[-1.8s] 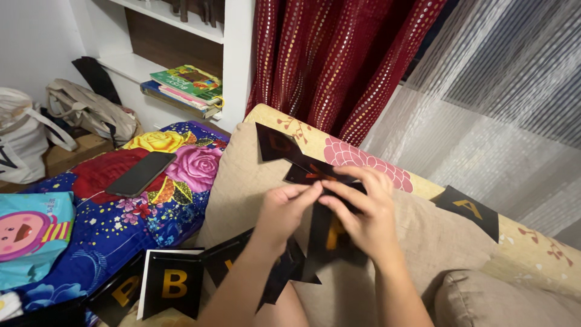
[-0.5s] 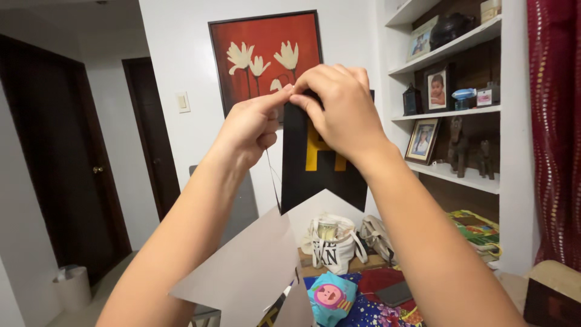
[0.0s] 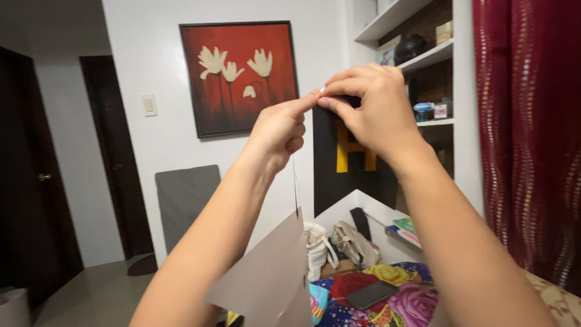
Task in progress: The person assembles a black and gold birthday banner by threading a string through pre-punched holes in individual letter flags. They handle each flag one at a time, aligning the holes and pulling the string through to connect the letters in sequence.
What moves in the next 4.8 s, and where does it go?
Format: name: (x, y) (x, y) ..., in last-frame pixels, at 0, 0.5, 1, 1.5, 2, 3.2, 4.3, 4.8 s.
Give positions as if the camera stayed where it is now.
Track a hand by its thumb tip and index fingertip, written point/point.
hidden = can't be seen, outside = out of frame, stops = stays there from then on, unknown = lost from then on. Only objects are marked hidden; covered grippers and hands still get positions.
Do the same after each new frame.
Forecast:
black flag with gold H: (354, 153) (368, 162) (405, 187) outside outside outside outside outside
black and gold letter banner: (268, 277) (325, 283) (368, 316) outside hidden outside outside outside
left hand: (315, 92)/(301, 111) (328, 99)/(307, 119) (374, 126)/(366, 144) outside outside outside outside outside
right hand: (324, 102)/(328, 94) (338, 106)/(342, 102) (384, 134)/(382, 124) outside outside outside outside outside

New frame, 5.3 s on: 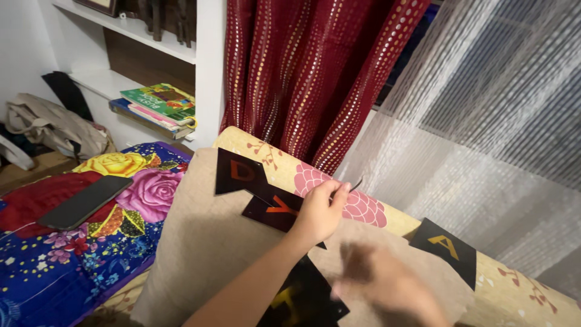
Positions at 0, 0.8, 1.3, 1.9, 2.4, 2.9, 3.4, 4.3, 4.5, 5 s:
black flag with gold H: (300, 298) (331, 274) (342, 274) (344, 279) (343, 279) (337, 280) (341, 276) (374, 266) (362, 242) (352, 151)
black and gold letter banner: (263, 318) (289, 290) (253, 286) (254, 288) (252, 290) (251, 291) (252, 289) (248, 323) outside outside
left hand: (348, 187)/(344, 195) (345, 239)/(338, 239) (349, 242)/(346, 237) (354, 246)/(350, 245) (354, 243)/(343, 241) (353, 245)/(347, 240) (358, 241)/(350, 236) (285, 279)/(270, 243) (242, 302)/(230, 270) (214, 302)/(206, 290)
right hand: (345, 286)/(358, 264) (358, 248)/(354, 235) (358, 252)/(355, 241) (357, 254)/(352, 242) (356, 253)/(354, 242) (353, 253)/(361, 256) (361, 240)/(355, 244) (405, 184)/(399, 190) (396, 156)/(389, 165) (398, 77)/(398, 93)

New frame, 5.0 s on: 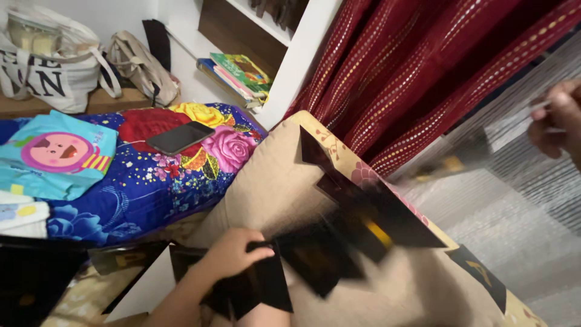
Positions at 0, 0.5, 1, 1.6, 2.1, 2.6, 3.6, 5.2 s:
black flag with gold H: (445, 163) (398, 188) (412, 210) (426, 157) (439, 108) outside (322, 226) hidden
black and gold letter banner: (241, 277) (259, 258) (263, 266) (209, 259) (218, 251) (194, 218) (214, 266) (177, 273)
left hand: (274, 256)/(266, 245) (387, 168)/(365, 112) (369, 169)/(364, 171) (219, 221)/(216, 204) (209, 238)/(200, 233) (180, 203)/(176, 197) (299, 195)/(296, 193) (6, 263)/(1, 253)
right hand: (526, 105)/(518, 120) (471, 63)/(461, 91) (478, 41)/(470, 77) unknown

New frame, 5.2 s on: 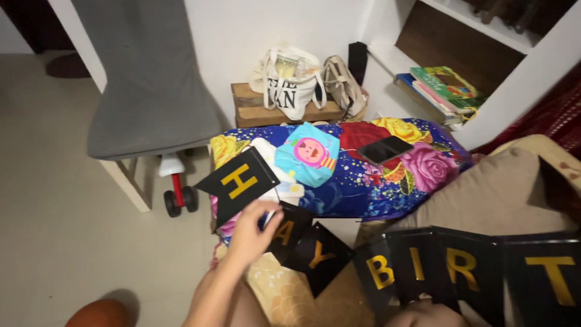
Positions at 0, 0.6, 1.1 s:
black and gold letter banner: (381, 268) (368, 256) (364, 248)
left hand: (281, 216)/(278, 209) (300, 200)/(298, 191) (257, 189)/(253, 179)

